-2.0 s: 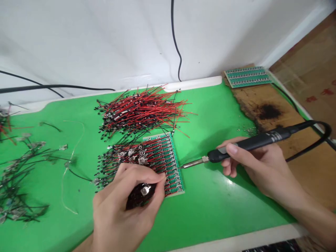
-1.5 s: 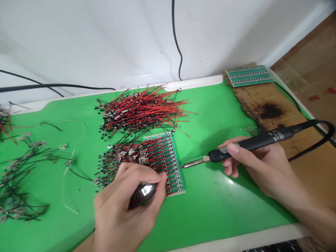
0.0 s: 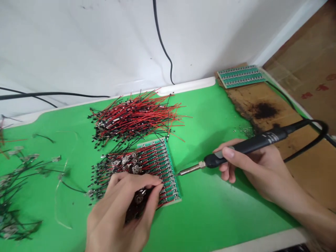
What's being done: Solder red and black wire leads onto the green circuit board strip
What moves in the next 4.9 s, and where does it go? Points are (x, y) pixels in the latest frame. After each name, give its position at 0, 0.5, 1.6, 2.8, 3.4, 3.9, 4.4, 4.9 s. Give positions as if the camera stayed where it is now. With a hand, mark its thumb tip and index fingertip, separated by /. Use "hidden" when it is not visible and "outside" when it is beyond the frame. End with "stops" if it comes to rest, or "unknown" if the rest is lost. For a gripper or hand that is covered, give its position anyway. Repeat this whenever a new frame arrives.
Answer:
black wire lead with metal terminal: (141, 197) (142, 200) (143, 202) hidden hidden hidden hidden (146, 201)

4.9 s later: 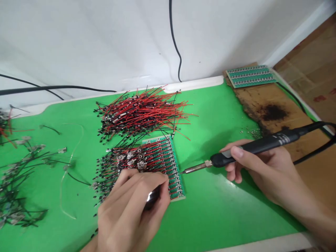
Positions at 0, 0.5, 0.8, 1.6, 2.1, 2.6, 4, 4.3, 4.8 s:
black soldering iron: (243, 150) (247, 150) (247, 153) (247, 154) (245, 151) (249, 155) (247, 153) (245, 153) (243, 152)
black wire lead with metal terminal: (70, 175) (70, 175) (70, 175) (75, 182) outside (141, 181) (150, 208) (146, 213) (148, 210)
left hand: (161, 182)/(167, 182) (163, 182)/(173, 185) (87, 216)/(93, 202) (59, 177)/(75, 183) outside (143, 182)/(145, 177) (154, 194)/(163, 169) (156, 191)/(156, 166) (157, 190)/(158, 165)
right hand: (227, 152)/(222, 156) (226, 152)/(223, 156) (229, 154)/(224, 160) (228, 157)/(224, 169) (226, 155)/(225, 167) (231, 157)/(223, 164) (229, 154)/(223, 157) stops

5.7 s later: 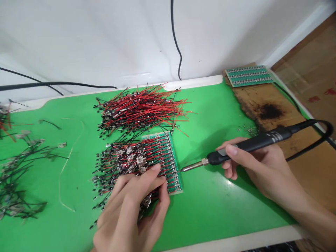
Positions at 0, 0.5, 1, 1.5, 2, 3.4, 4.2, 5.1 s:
black soldering iron: (238, 148) (237, 149) (240, 149) (239, 148) (242, 149) (247, 150) (249, 151) (250, 151)
left hand: (156, 189)/(157, 163) (157, 187)/(164, 173) (157, 185)/(163, 170) stops
right hand: (222, 150)/(218, 155) (222, 151)/(219, 155) (224, 150)/(219, 153) (224, 149)/(219, 153) (228, 149)/(222, 155) (230, 152)/(223, 158) (235, 149)/(229, 155) (231, 154)/(228, 160)

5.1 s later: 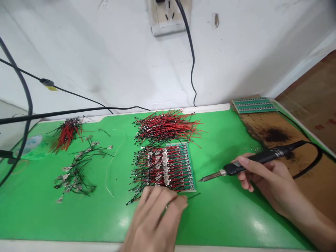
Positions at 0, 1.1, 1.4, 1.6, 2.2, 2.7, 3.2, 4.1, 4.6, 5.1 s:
black soldering iron: (250, 162) (244, 160) stops
black wire lead with metal terminal: (183, 200) (179, 179) (179, 179) stops
left hand: (170, 205)/(186, 205) (175, 185)/(182, 183) (174, 185)/(181, 183) (175, 186)/(183, 183) (176, 187)/(182, 185) (174, 189)/(181, 185) (174, 189)/(181, 185) (171, 192)/(181, 183) (176, 189)/(181, 184) (177, 186)/(184, 184)
right hand: (234, 162)/(235, 170) (231, 157)/(229, 165) (230, 157)/(229, 165) (230, 158)/(229, 166) (230, 158)/(228, 165) (231, 158)/(229, 164) (230, 158)/(229, 165) (231, 160)/(229, 164) (232, 159)/(230, 165) (234, 158)/(231, 167)

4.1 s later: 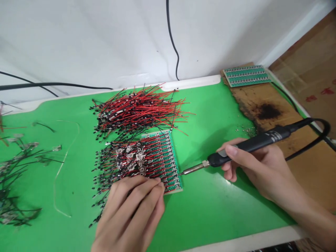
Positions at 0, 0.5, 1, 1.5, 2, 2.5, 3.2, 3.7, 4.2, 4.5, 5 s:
black soldering iron: (238, 150) (238, 149) (241, 150) (241, 152) (245, 153) (243, 152) (241, 152) stops
black wire lead with metal terminal: hidden hidden hidden hidden outside (158, 197) (150, 207) (163, 193) stops
left hand: (150, 196)/(162, 187) (156, 194)/(162, 188) (157, 192)/(165, 189) (16, 179)/(34, 166) outside/(17, 158) (145, 208)/(168, 199) (154, 194)/(159, 180) (154, 193)/(164, 179) (154, 191)/(165, 177) (154, 191)/(165, 179) (157, 194)/(169, 184)

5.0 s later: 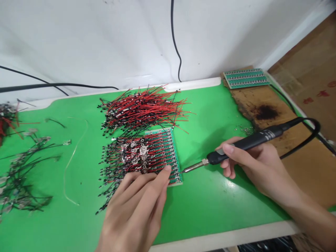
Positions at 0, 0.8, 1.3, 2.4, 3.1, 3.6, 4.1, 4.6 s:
black soldering iron: (235, 148) (238, 147) (243, 148) (245, 149) (242, 151) (239, 150) stops
black wire lead with metal terminal: (166, 183) (164, 185) hidden (147, 205) hidden hidden hidden hidden
black wire lead with metal terminal: hidden hidden hidden (102, 184) (141, 187) (163, 189) (150, 193) (162, 184)
left hand: (159, 185)/(170, 175) (158, 182)/(170, 176) (158, 199)/(166, 182) (77, 182)/(58, 208) unknown
right hand: (219, 148)/(218, 155) (221, 148)/(220, 155) (229, 150)/(225, 158) (230, 147)/(224, 156) (226, 149)/(222, 159) (225, 151)/(221, 160) (221, 151)/(219, 162) (219, 151)/(219, 162)

